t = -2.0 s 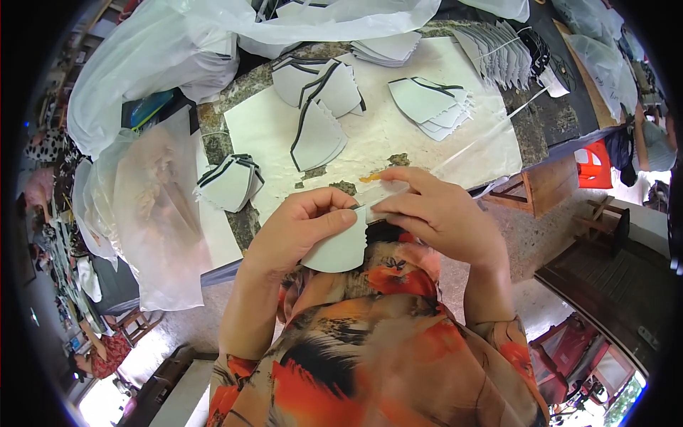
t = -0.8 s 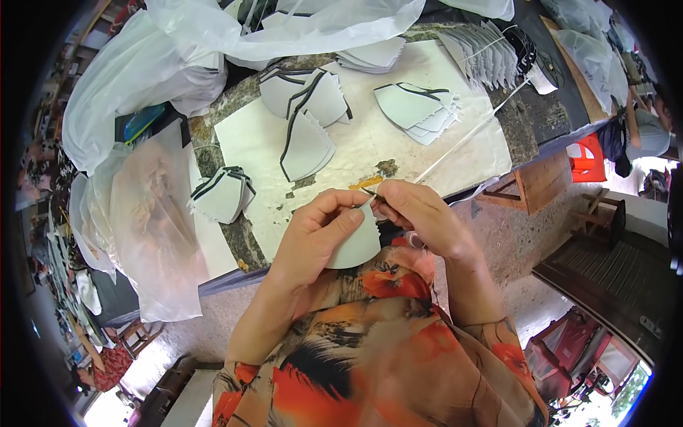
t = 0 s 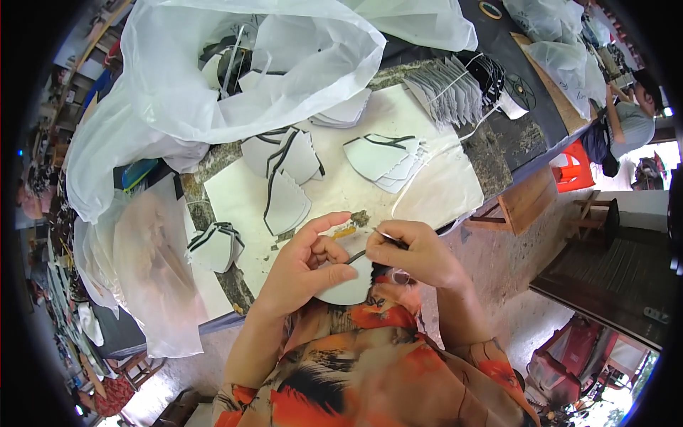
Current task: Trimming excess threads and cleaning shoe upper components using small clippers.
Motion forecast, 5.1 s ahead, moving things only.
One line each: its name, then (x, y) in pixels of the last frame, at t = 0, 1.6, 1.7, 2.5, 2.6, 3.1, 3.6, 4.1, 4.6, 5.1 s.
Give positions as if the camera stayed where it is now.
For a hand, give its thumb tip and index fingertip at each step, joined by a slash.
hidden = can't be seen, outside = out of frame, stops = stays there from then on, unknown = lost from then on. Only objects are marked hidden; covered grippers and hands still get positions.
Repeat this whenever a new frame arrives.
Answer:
black thread clippers: (393, 240) (355, 265) (350, 270) (399, 297) (394, 292) (353, 253) (360, 227) (359, 210) (350, 210) (364, 183)
long white tape strip: (429, 163) (425, 196) (422, 198) (399, 198) (399, 197) (406, 194) (419, 166) stops
grey shoe piece with black trim: (349, 280) (368, 161) stops
grey shoe piece with black trim: hidden hidden hidden hidden hidden hidden hidden hidden (289, 262) (326, 258)
grey shoe piece with black trim: (285, 204) (285, 204) (285, 204) (285, 204) (285, 204) (285, 204) (290, 232) (298, 238) (304, 240) (314, 194)
left hand: (350, 271)/(343, 216) (317, 261)/(329, 239) (324, 268)/(339, 249) (338, 257)/(338, 249) (336, 258)/(336, 249) (301, 257)/(288, 235) (299, 246)/(284, 222) (300, 250)/(285, 233) (295, 262)/(293, 253) (321, 262)/(319, 248)
right hand: (371, 248)/(376, 254) (345, 277)/(336, 225) (343, 279)/(330, 225) (356, 323)/(344, 304) (360, 317)/(349, 297) (331, 264)/(334, 254) (340, 237)/(337, 226) (342, 210)/(338, 211) (329, 214)/(327, 217) (350, 190)/(356, 187)

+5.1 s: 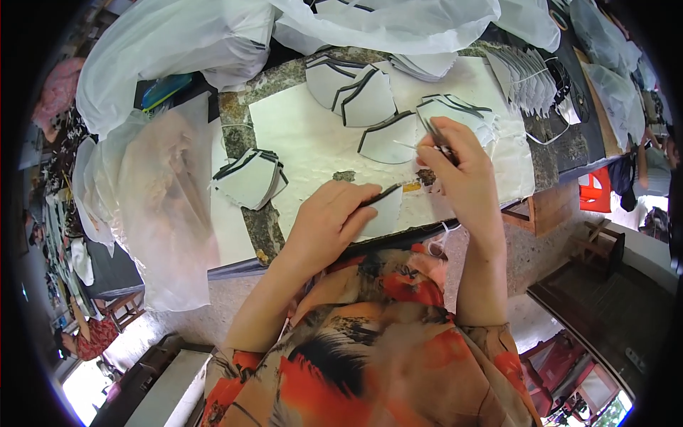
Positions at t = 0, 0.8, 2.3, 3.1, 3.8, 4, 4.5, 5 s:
black thread clippers: (440, 142) (386, 196) (388, 199) (398, 191) (407, 183) (410, 179) (413, 173) (413, 174)
long white tape strip: (497, 143) (477, 156) (484, 154) (485, 149) (491, 147) (493, 146) (498, 146) (499, 146)
grey shoe piece with black trim: (379, 212) (364, 219) (372, 220) (379, 216) (387, 213) (390, 212) (395, 210) (397, 209)
left hand: (372, 217)/(373, 201) (358, 240)/(362, 221) (364, 236)/(365, 208) (365, 237)/(367, 206) (372, 236)/(375, 203) (372, 234)/(379, 199) (374, 232)/(388, 191) (375, 231)/(390, 189)
right hand: (426, 145)/(429, 145) (376, 202)/(382, 200) (382, 200)/(389, 198) (395, 194)/(399, 191) (400, 186)/(405, 183) (402, 181)/(409, 181) (404, 175)/(415, 170) (408, 175)/(414, 172)

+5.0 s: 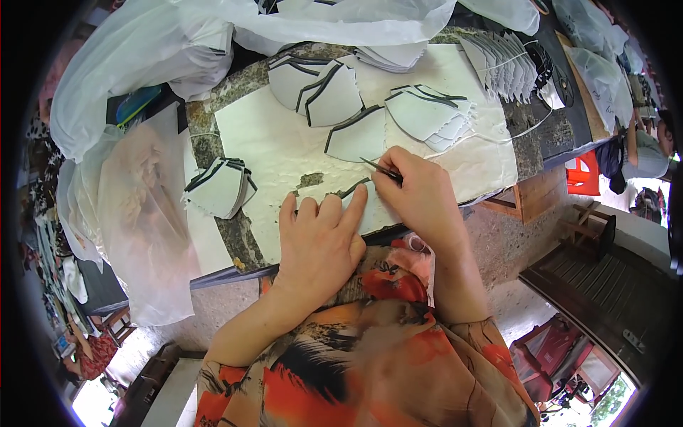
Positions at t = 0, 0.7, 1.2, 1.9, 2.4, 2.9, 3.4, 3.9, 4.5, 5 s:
black thread clippers: (385, 171) (395, 182) (401, 186) (403, 192) (402, 195) (402, 198) (403, 195) (399, 232) (383, 213) (380, 212)
long white tape strip: (476, 136) (479, 145) (474, 146) (472, 154) (470, 157) (470, 157) (471, 154) (477, 155) (474, 147) (471, 156)
grey shoe piece with black trim: (370, 208) (359, 216) (348, 228) (353, 239) (355, 245) (354, 246) (358, 239) (335, 253) (340, 254) (355, 258)
left hand: (350, 233)/(361, 188) (361, 237)/(340, 197) (328, 247)/(315, 171) (317, 237)/(322, 176) (329, 239)/(334, 177) (321, 243)/(333, 180) (340, 230)/(344, 176) (351, 239)/(352, 227) (347, 234)/(355, 209) (363, 238)/(372, 214)
right hand: (380, 173)/(386, 169) (377, 199)/(380, 188) (378, 202)/(382, 200) (380, 211)/(385, 209) (380, 212)/(384, 213) (380, 214)/(384, 214) (379, 212)/(384, 212) (394, 234)/(377, 221) (390, 215)/(379, 206) (388, 219)/(383, 217)

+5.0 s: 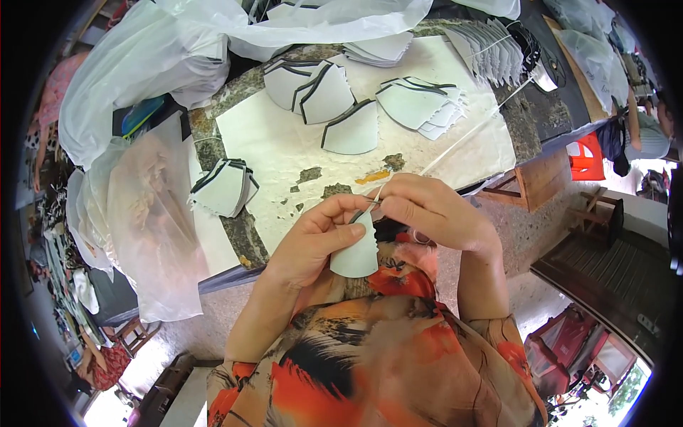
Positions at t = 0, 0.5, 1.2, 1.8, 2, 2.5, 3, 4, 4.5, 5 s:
black thread clippers: (378, 202) (382, 196) (454, 175) (464, 121) (474, 123) (427, 168) (416, 189) (367, 183) (357, 184) (356, 184)
long white tape strip: (463, 140) (465, 139) (477, 122) (508, 112) (511, 118) (485, 129) (475, 134) (459, 157) stops
grey shoe piece with black trim: (355, 249) (360, 241) (340, 228) (405, 126) (400, 105) stops
grey shoe piece with black trim: (351, 130) (351, 130) (351, 130) (356, 128) (352, 145) (370, 141) (370, 141) (341, 201) (338, 204) (337, 206)
left hand: (362, 228)/(371, 205) (367, 221)/(374, 199) (348, 211)/(352, 177) (353, 149)/(338, 115) (339, 172)/(329, 137) (396, 171)/(388, 146) (380, 184)/(374, 183) (354, 240)/(350, 210) (354, 240)/(350, 212) (349, 236)/(349, 209)
right hand: (385, 207)/(382, 207) (385, 188)/(379, 204) (431, 189)/(424, 170) (436, 116)/(431, 117) (455, 123)/(452, 110) (414, 179)/(397, 143) (401, 202)/(381, 168) (351, 190)/(357, 190) stops

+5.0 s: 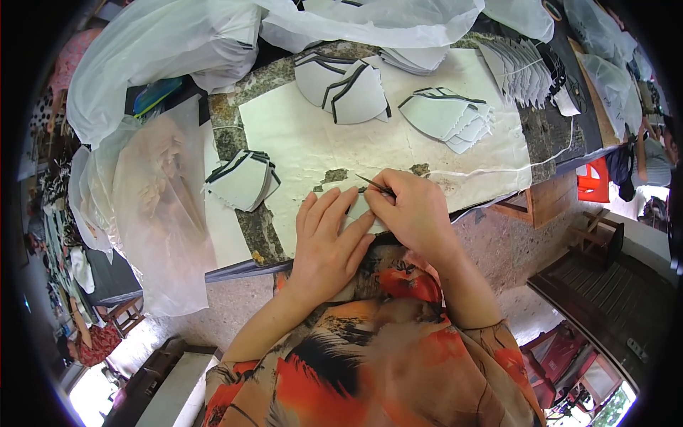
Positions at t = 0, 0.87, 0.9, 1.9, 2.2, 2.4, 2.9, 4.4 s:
black thread clippers: (379, 188) (379, 188) (379, 188) (397, 179) (397, 180) (397, 180) (408, 172) (417, 162)
long white tape strip: (480, 172) (479, 172) (479, 172) (486, 175) (486, 176) (487, 176) (492, 163) (500, 164)
grey shoe piece with black trim: (363, 210) (363, 210) (363, 210) (377, 206) (378, 207) (378, 206) (389, 203) (397, 196)
left hand: (367, 239)/(370, 212) (366, 239)/(368, 218) (366, 239)/(368, 218) (366, 236)/(365, 206) (368, 235)/(364, 195) (374, 236)/(366, 194) (380, 233)/(371, 191) (379, 214)/(390, 180)
right hand: (373, 192)/(378, 191) (372, 191)/(377, 191) (373, 191)/(378, 191) (388, 182)/(397, 180) (388, 186)/(396, 180) (390, 185)/(398, 180) (399, 175)/(405, 172) (409, 165)/(417, 166)

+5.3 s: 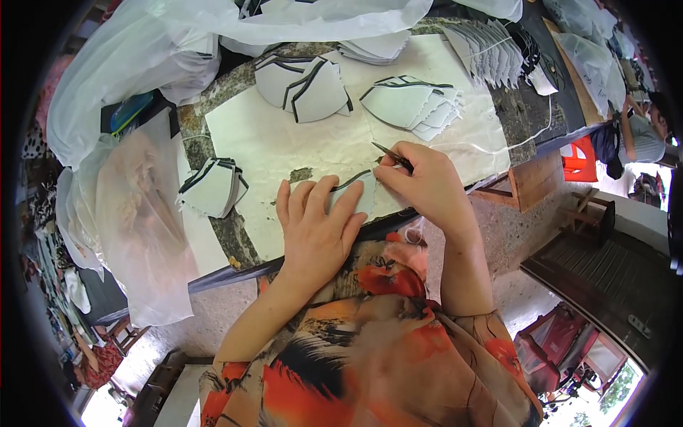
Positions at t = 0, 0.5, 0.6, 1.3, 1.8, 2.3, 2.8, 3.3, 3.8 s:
black thread clippers: (396, 158) (397, 157) (395, 157) (399, 183) (382, 191) (361, 194) (347, 190) (344, 196) (390, 187)
long white tape strip: (475, 147) (473, 145) (473, 144) (473, 160) (462, 151) (451, 146) (451, 144) (447, 141) (462, 128)
grey shoe piece with black trim: (354, 196) (356, 197) (356, 197) (352, 212) (332, 232) (321, 240) (332, 243) (325, 244) (339, 239)
left hand: (359, 217)/(358, 187) (359, 217)/(354, 187) (359, 218)/(352, 184) (354, 231)/(337, 196) (345, 214)/(335, 208) (322, 209)/(331, 207) (335, 211)/(347, 198) (329, 210)/(340, 203) (354, 220)/(351, 168)
right hand: (381, 169)/(392, 166) (383, 168)/(393, 167) (383, 168)/(394, 167) (383, 199)/(387, 190) (365, 210)/(361, 194) (365, 201)/(353, 188) (355, 189)/(352, 200) (348, 190)/(344, 210) (360, 203)/(367, 206)

